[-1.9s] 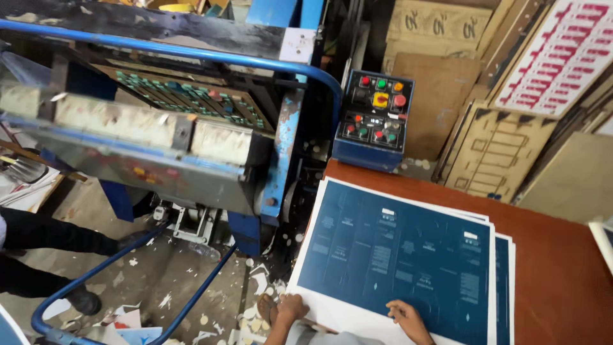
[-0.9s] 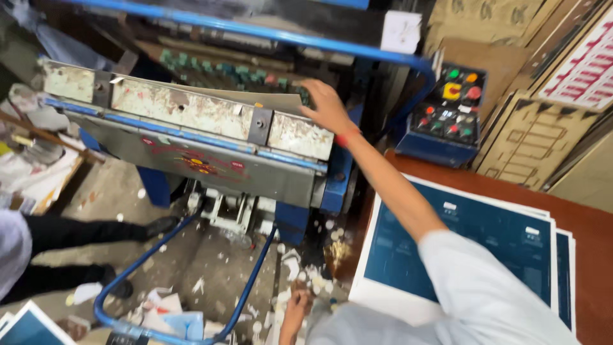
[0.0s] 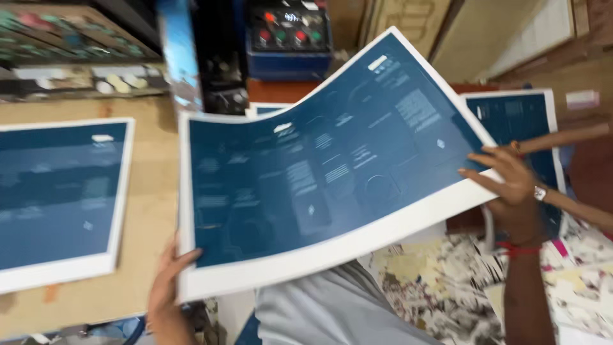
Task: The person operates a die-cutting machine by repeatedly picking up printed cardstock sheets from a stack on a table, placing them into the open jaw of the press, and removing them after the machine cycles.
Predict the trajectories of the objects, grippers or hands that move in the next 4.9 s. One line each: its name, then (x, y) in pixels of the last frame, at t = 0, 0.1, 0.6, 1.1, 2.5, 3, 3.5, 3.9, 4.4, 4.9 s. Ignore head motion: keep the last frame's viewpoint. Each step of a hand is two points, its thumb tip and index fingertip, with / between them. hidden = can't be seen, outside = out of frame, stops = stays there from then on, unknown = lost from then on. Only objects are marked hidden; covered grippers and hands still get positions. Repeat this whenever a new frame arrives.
teal printed cardstock sheet: (330, 172) (351, 164) (356, 173) (348, 175) hidden hidden hidden hidden hidden hidden
teal printed cardstock sheet: (48, 201) (48, 201) hidden hidden (367, 180) (358, 170) (341, 164) (341, 164) (341, 164) hidden
teal printed cardstock sheet: hidden hidden hidden hidden (73, 193) hidden hidden hidden outside (367, 164)
left hand: (197, 254)/(196, 234) (248, 230)/(246, 218) (286, 226)/(264, 209) (266, 254)/(257, 245) (232, 247)/(225, 231) (284, 217)/(269, 202) (236, 253)/(229, 249) (182, 296)/(181, 290) (103, 294)/(121, 268) (201, 226)/(222, 214)
right hand: (470, 185)/(461, 169) (470, 199)/(456, 185) (412, 214)/(426, 183) (343, 158)/(341, 144) (505, 209)/(481, 203) (438, 219)/(428, 202) (345, 184)/(335, 183) (119, 40)/(105, 32) (115, 101)/(80, 96) (512, 191)/(491, 179)

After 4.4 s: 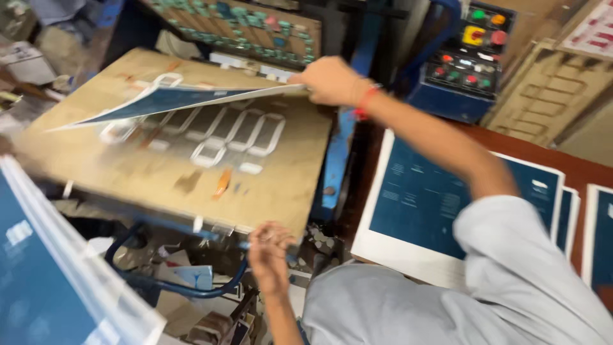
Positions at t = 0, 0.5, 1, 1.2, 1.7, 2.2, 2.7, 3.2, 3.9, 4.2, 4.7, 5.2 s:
teal printed cardstock sheet: (177, 100) (564, 220) (511, 229) (516, 229) (489, 202) (489, 202) (489, 202) hidden hidden hidden hidden hidden
teal printed cardstock sheet: hidden (246, 156) hidden hidden hidden (177, 63) (559, 214) (544, 235) (505, 226) stops
teal printed cardstock sheet: hidden hidden hidden hidden hidden hidden (155, 206) (155, 206) (171, 127) (176, 100) (183, 62) (440, 190)
left hand: (255, 241)/(269, 226) (328, 217)/(341, 213) (378, 229)/(357, 217) (393, 235)/(370, 214) (334, 240)/(329, 234) (308, 242)/(311, 232) (231, 251)/(258, 216) (383, 229)/(374, 211) (346, 264)/(339, 250) (324, 278)/(323, 272) (324, 242)/(328, 233) (272, 233)/(298, 212)
right hand: (315, 93)/(292, 82) outside (534, 318)/(536, 292) (531, 312)/(530, 294) (468, 186)/(468, 176) (277, 90)/(262, 69) outside (546, 310)/(554, 286) (507, 233)/(511, 228) (413, 124)/(414, 123) (287, 89)/(273, 79) outside

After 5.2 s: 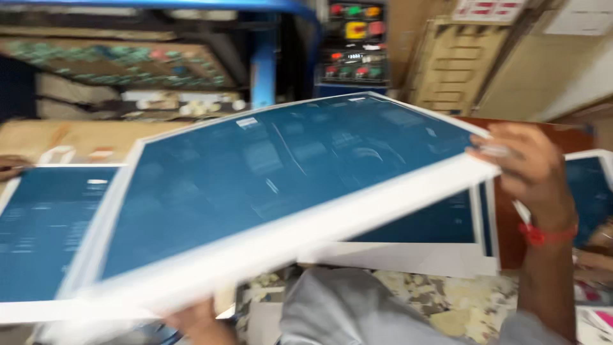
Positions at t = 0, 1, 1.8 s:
teal printed cardstock sheet: (283, 182) (406, 202) (382, 191)
left hand: (167, 256)/(195, 230) (332, 219)/(312, 205) (244, 267)/(238, 259)
right hand: (503, 171)/(474, 151) (454, 273)/(462, 245) (168, 106)/(147, 77)

